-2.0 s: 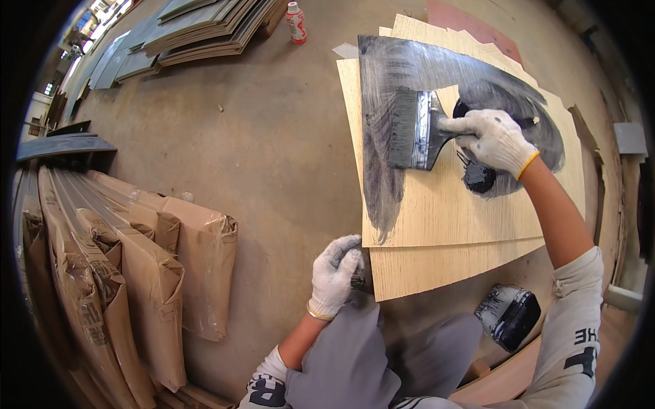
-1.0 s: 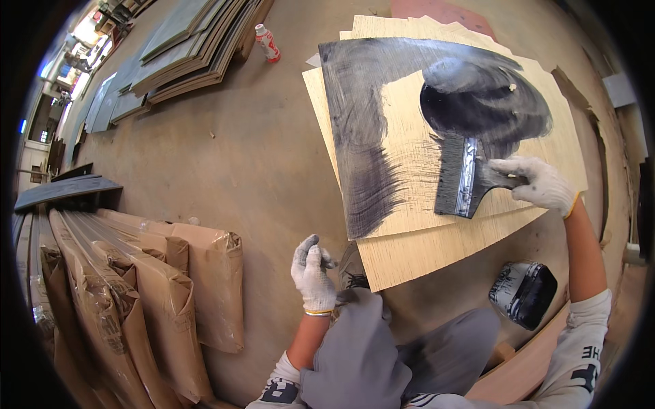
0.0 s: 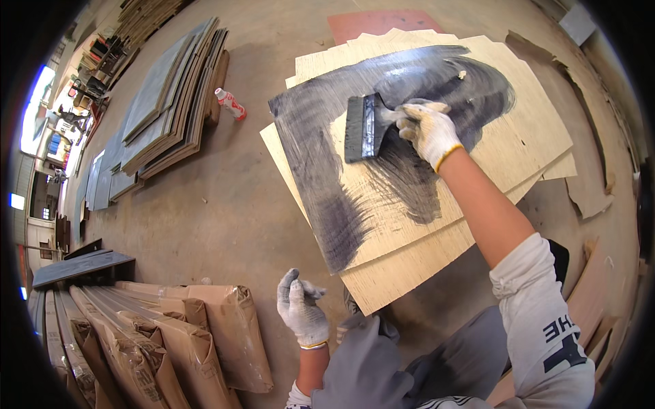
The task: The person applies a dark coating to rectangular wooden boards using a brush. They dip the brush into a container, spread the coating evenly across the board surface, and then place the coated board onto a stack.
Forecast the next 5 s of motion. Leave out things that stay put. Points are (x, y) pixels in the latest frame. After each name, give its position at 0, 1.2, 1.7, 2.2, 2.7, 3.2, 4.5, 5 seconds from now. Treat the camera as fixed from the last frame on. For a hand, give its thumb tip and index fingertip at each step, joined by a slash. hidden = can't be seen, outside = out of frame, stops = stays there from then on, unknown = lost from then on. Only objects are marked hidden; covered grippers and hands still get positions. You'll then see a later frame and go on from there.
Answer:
wide black paint brush: (375, 126) (375, 203) (361, 217) (373, 217) (392, 199) (403, 188) (451, 178) (520, 140)
left hand: (296, 282)/(295, 271) (341, 185)/(329, 161) (337, 177)/(336, 173) (363, 172)/(361, 172) (385, 157)/(383, 158) (396, 148)/(396, 149) (448, 134)/(444, 136) (523, 109)/(520, 107)
right hand: (406, 105)/(406, 106) (355, 175)/(351, 165) (355, 165)/(342, 139) (502, 245)/(494, 229) (517, 257)/(512, 244) (536, 276)/(534, 264) (516, 291)/(509, 284) (509, 298)/(503, 291)

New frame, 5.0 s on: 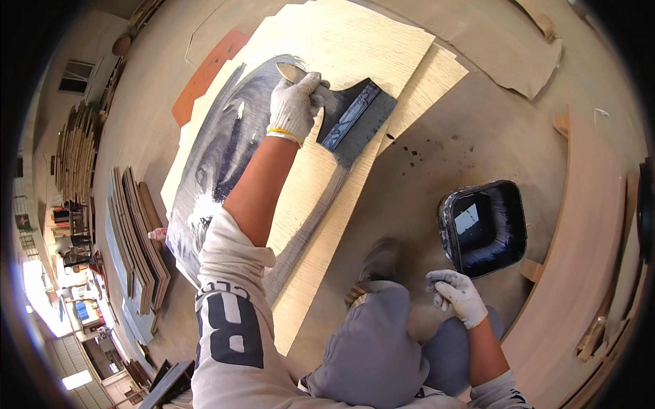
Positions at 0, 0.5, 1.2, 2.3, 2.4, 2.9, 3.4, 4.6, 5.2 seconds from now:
wide black paint brush: (343, 110) (331, 127) (375, 54) (331, 56) (318, 57) (352, 37) (389, 31) (289, 13) (285, 20)
left hand: (318, 75)/(316, 75) (301, 97)/(300, 99) (354, 23)/(351, 26) (285, 37)/(292, 37) (258, 47)/(266, 42) (339, 64)/(332, 49) (374, 39)/(372, 34) (274, 24)/(277, 21) (264, 29)/(270, 25)
right hand: (439, 286)/(431, 278) (436, 290)/(429, 283) (440, 294)/(434, 287) (437, 294)/(433, 287) (435, 295)/(431, 287) (431, 295)/(426, 288) (428, 294)/(425, 289) (431, 293)/(428, 291) (434, 295)/(431, 291)

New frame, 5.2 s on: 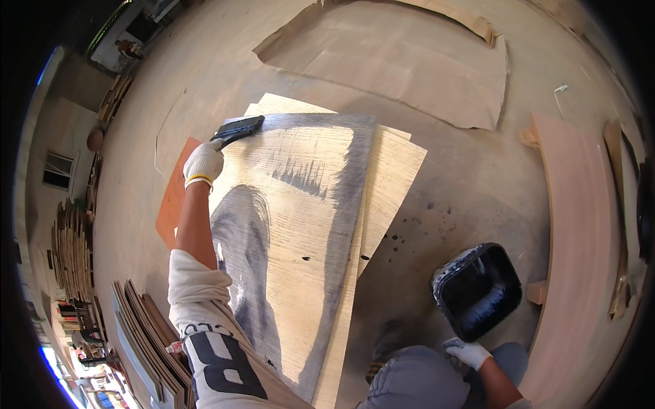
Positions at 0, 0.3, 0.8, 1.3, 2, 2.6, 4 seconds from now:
wide black paint brush: (234, 133) (225, 134) (240, 157) (219, 156) (213, 184) (199, 195) (213, 154)
left hand: (217, 150)/(222, 141) (209, 150)/(214, 141) (245, 172)/(241, 174) (235, 133)/(232, 130) (228, 162)/(222, 159) (208, 178)/(211, 181) (225, 133)/(226, 138)

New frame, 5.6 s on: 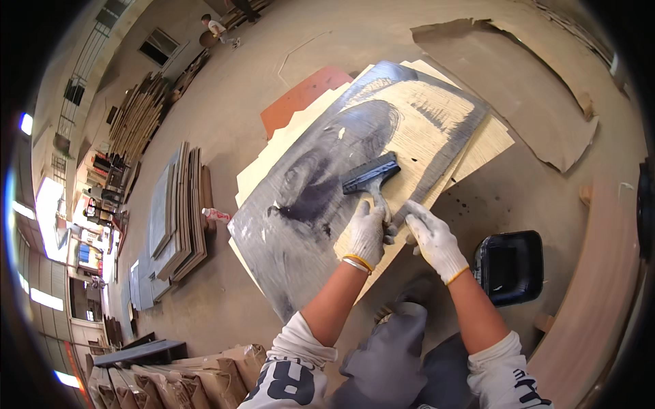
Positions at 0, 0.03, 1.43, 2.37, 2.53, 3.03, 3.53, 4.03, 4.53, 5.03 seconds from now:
wide black paint brush: (372, 179) (369, 182) (367, 153) (379, 212) (368, 239) (377, 241) (415, 191) (430, 168) (378, 180) (341, 220)
left hand: (378, 201)/(374, 195) (381, 210)/(380, 204) (347, 386)/(345, 367) (358, 400)/(361, 382) (364, 401)/(369, 382) (372, 402)/(378, 382) (368, 401)/(378, 383) (374, 405)/(385, 387) (375, 407)/(378, 378) (374, 399)/(377, 378)
right hand: (412, 228)/(411, 215) (400, 215)/(401, 202) (382, 147)/(373, 143) (400, 230)/(388, 220) (397, 245)/(390, 236) (402, 252)/(398, 242) (441, 195)/(429, 188) (455, 170)/(444, 162) (405, 172)/(390, 171) (363, 217)/(356, 213)

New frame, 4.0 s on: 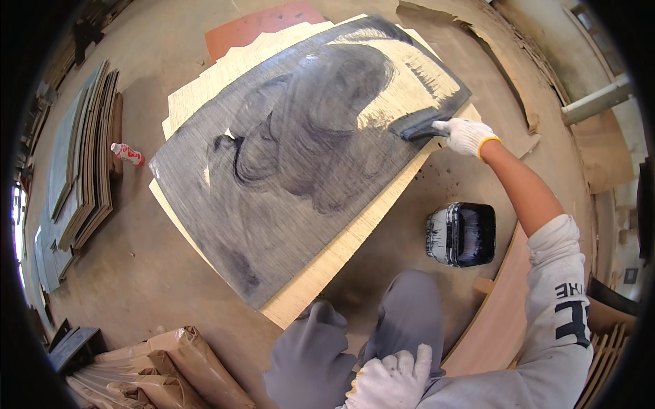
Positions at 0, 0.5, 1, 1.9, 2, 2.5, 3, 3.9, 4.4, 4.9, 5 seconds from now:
wide black paint brush: (422, 128) (363, 126) (322, 162) (219, 154) (216, 160) (241, 189) (275, 185) (265, 129) (329, 191) (312, 65) (328, 51)
left hand: (408, 374)/(418, 351) (415, 375)/(414, 344) (411, 368)/(408, 344) (407, 359)/(406, 342) (410, 359)/(408, 341) (403, 365)/(401, 340) (411, 377)/(400, 347) (198, 210)/(211, 209) (179, 221)/(195, 222) (170, 238)/(183, 237) (173, 235)/(185, 234)
right hand: (452, 137)/(435, 126) (400, 124)/(377, 120) (360, 161)/(341, 157) (239, 148)/(241, 147) (239, 153)/(241, 151) (273, 179)/(259, 180) (302, 183)/(291, 182) (270, 126)/(279, 136) (356, 214)/(347, 196) (325, 67)/(322, 66) (337, 57)/(338, 59)

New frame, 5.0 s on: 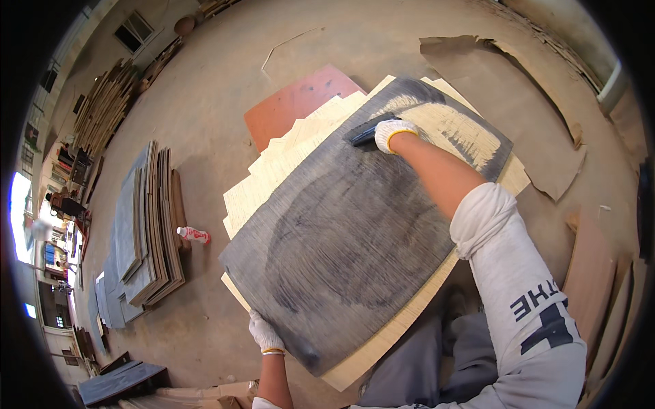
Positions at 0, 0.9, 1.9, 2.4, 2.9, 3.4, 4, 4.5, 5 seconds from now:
wide black paint brush: (370, 132) (409, 103) (429, 102) (437, 127) (442, 123) (464, 161) (559, 261) (515, 279) (525, 295)
left hand: (249, 310)/(261, 307) (249, 313)/(260, 309) (248, 317)/(257, 313) (244, 322)/(253, 319) (246, 317)/(255, 312) (243, 317)/(253, 315) (240, 305)/(253, 305) (236, 305)/(247, 303) (243, 301)/(255, 299)
right hand: (380, 138)/(382, 137) (431, 107)/(416, 102) (454, 108)/(438, 101) (464, 127)/(444, 121) (471, 128)/(450, 118) (492, 163)/(472, 159) (560, 297)/(558, 276) (510, 297)/(510, 297) (530, 309)/(527, 302)

